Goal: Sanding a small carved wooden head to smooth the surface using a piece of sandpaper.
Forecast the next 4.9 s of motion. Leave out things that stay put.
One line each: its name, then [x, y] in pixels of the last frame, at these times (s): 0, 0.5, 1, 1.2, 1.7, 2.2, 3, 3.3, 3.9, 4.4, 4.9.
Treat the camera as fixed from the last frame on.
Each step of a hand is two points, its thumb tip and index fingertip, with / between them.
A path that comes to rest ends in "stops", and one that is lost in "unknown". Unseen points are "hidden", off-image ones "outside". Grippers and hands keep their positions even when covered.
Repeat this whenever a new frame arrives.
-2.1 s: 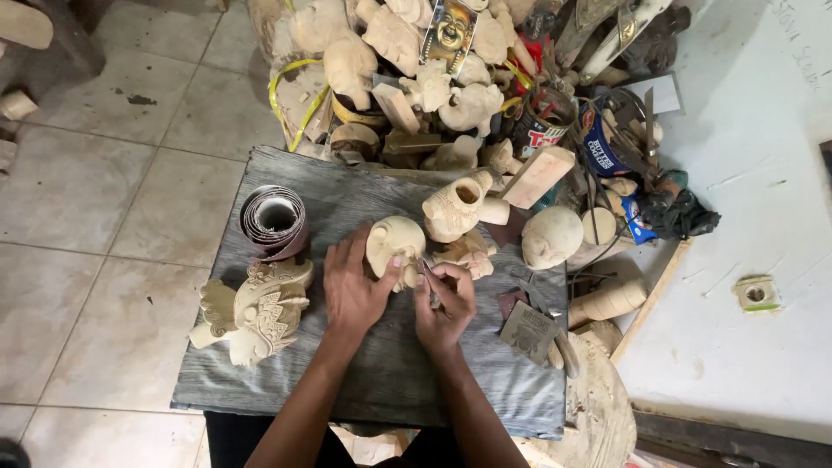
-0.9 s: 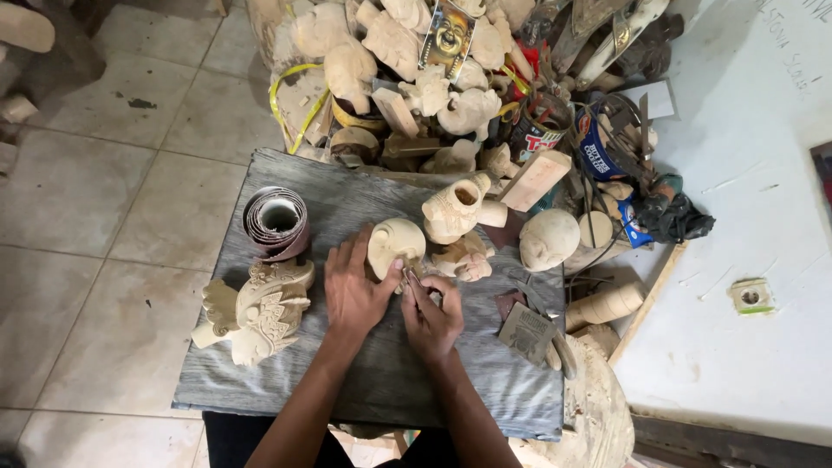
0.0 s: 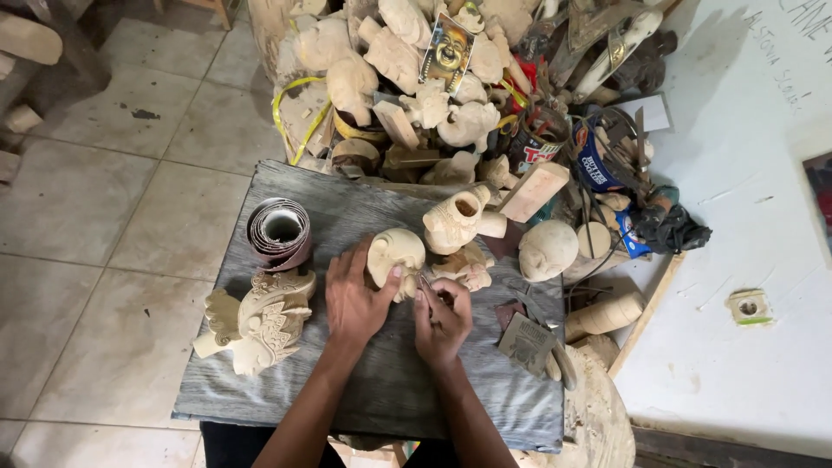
small folded piece of sandpaper: [422, 282] [422, 295] [428, 284] [428, 280] [428, 294] [431, 284] [432, 281] [432, 278] [416, 286] [415, 275] [402, 265]
left hand: [403, 265]/[375, 233] [404, 267]/[375, 232] [406, 266]/[377, 232] [404, 266]/[376, 232] [401, 269]/[372, 236] [404, 264]/[376, 232] [405, 265]/[373, 227] [422, 289]/[386, 232] [405, 281]/[373, 236] [410, 287]/[377, 232] [395, 281]/[368, 229]
right hand: [419, 290]/[421, 282] [420, 304]/[420, 296] [425, 297]/[425, 287] [426, 289]/[427, 277] [424, 309]/[424, 307] [429, 297]/[425, 288] [426, 297]/[430, 285] [427, 294]/[428, 278] [411, 298]/[413, 283] [413, 288]/[414, 271] [405, 277]/[401, 260]

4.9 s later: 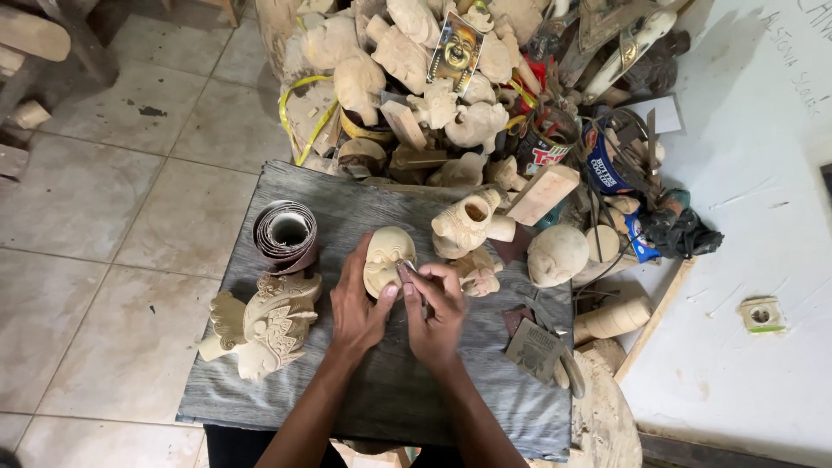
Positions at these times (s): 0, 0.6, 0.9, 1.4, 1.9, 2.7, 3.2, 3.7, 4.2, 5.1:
small carved wooden head with smooth scalp: [390, 261] [389, 263] [389, 261] [393, 263] [391, 263] [390, 261] [393, 266] [377, 279] [379, 268] [376, 265]
small folded piece of sandpaper: [406, 270] [400, 285] [399, 289] [413, 282] [413, 278] [408, 282] [410, 281] [416, 276] [427, 267] [426, 268]
left hand: [398, 287]/[371, 234] [395, 286]/[372, 234] [388, 284]/[369, 235] [400, 283]/[369, 238] [400, 288]/[372, 237] [397, 285]/[371, 234] [399, 287]/[374, 237] [404, 299]/[356, 243] [407, 293]/[340, 244] [394, 276]/[352, 244]
right hand: [409, 282]/[404, 265] [409, 285]/[399, 281] [403, 294]/[393, 290] [405, 300]/[408, 278] [407, 291]/[408, 274] [409, 295]/[403, 275] [409, 295]/[405, 275] [419, 291]/[412, 272] [429, 283]/[426, 263] [422, 283]/[425, 267]

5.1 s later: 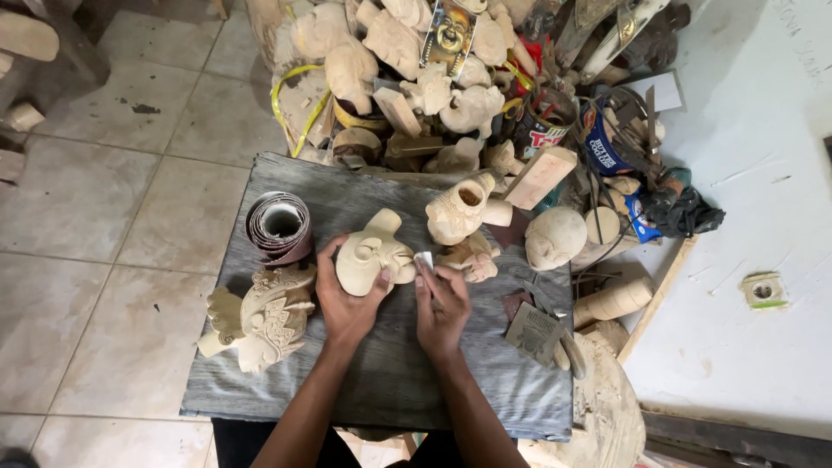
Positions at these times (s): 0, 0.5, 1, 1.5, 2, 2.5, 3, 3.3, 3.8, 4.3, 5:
left hand: [391, 270]/[349, 239] [393, 272]/[349, 240] [393, 274]/[352, 244] [399, 274]/[354, 242] [395, 273]/[352, 244] [399, 275]/[355, 244] [398, 275]/[355, 245] [396, 272]/[352, 244] [396, 274]/[352, 246] [392, 280]/[350, 246] [410, 286]/[369, 239]

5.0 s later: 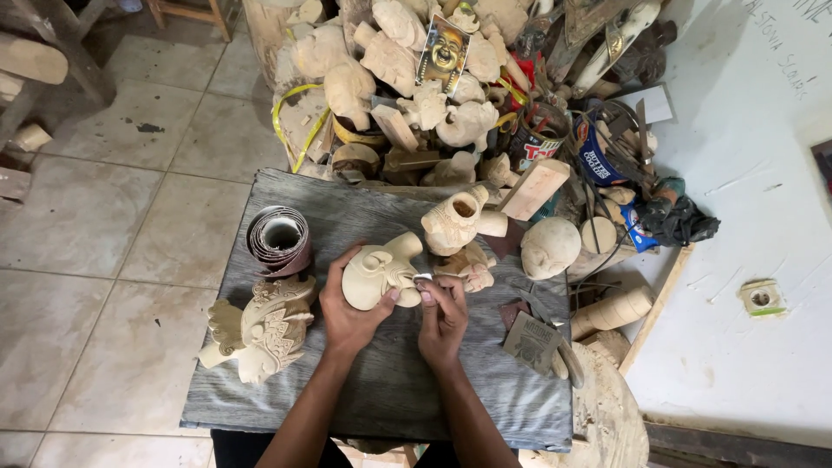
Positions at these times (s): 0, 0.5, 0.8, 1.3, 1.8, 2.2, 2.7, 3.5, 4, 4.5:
small folded piece of sandpaper: [422, 279] [423, 286] [426, 283] [417, 282] [406, 299] [409, 293] [409, 295] [401, 299] [401, 299] [411, 282]
left hand: [404, 291]/[363, 246] [398, 291]/[359, 244] [393, 291]/[354, 246] [388, 290]/[367, 252] [383, 292]/[369, 253] [387, 295]/[374, 255] [384, 293]/[372, 255] [375, 286]/[360, 250] [382, 288]/[363, 252] [389, 299]/[361, 243]
right hand: [426, 289]/[414, 278] [428, 295]/[417, 288] [431, 295]/[422, 285] [422, 288]/[412, 282] [417, 295]/[400, 300] [419, 292]/[405, 295] [421, 296]/[402, 298] [413, 297]/[397, 302] [412, 297]/[396, 301] [418, 290]/[406, 281]

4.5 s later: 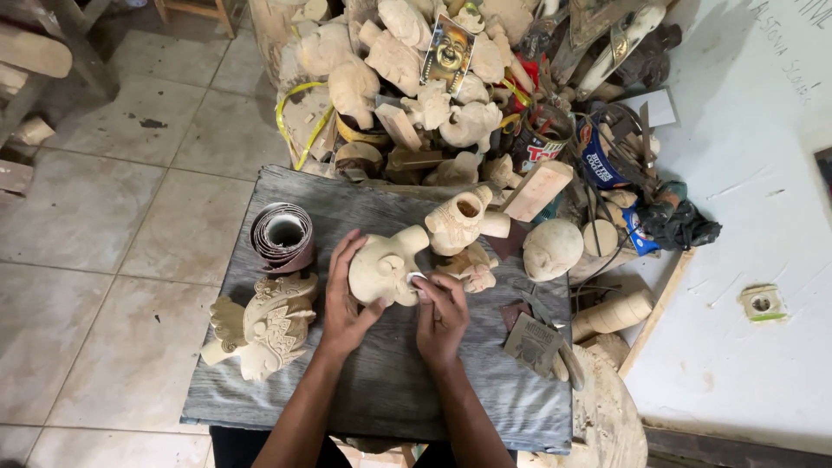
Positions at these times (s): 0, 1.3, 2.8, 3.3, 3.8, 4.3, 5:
small folded piece of sandpaper: [416, 278] [417, 288] [410, 293] [407, 290] [408, 302] [411, 281] [416, 280]
left hand: [394, 295]/[367, 238] [385, 294]/[360, 237] [373, 278]/[376, 244] [375, 276]/[375, 241] [377, 277]/[378, 241] stops
right hand: [422, 286]/[411, 277] [422, 293]/[412, 287] [422, 288]/[404, 293] [422, 280]/[405, 285] [422, 286]/[405, 292] [431, 276]/[410, 281] [434, 278]/[415, 281]

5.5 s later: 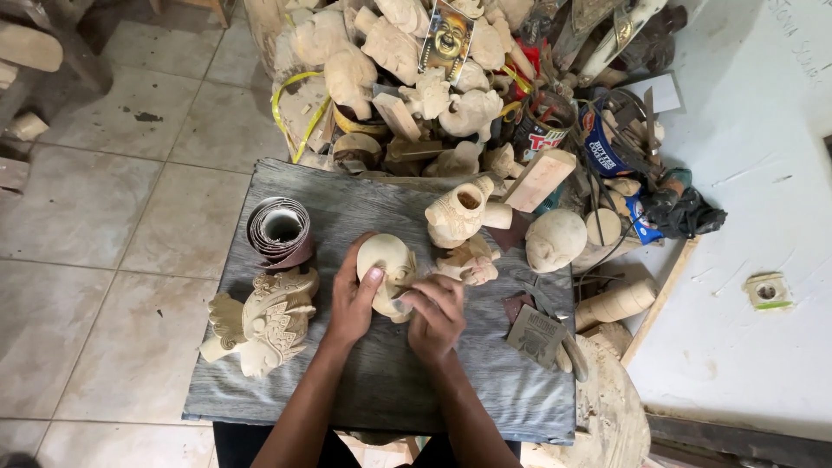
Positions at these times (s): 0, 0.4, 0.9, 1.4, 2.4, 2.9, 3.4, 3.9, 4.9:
small folded piece of sandpaper: [402, 296] [407, 295] [416, 273] [400, 301] [408, 293] [411, 293] [418, 273] [402, 310] [403, 317]
right hand: [417, 287]/[398, 295] [422, 282]/[404, 287] [438, 271]/[416, 272] [413, 289]/[399, 296] [423, 283]/[405, 287] [427, 284]/[409, 287] [435, 271]/[414, 270] [414, 299]/[398, 303] [407, 308]/[398, 314]

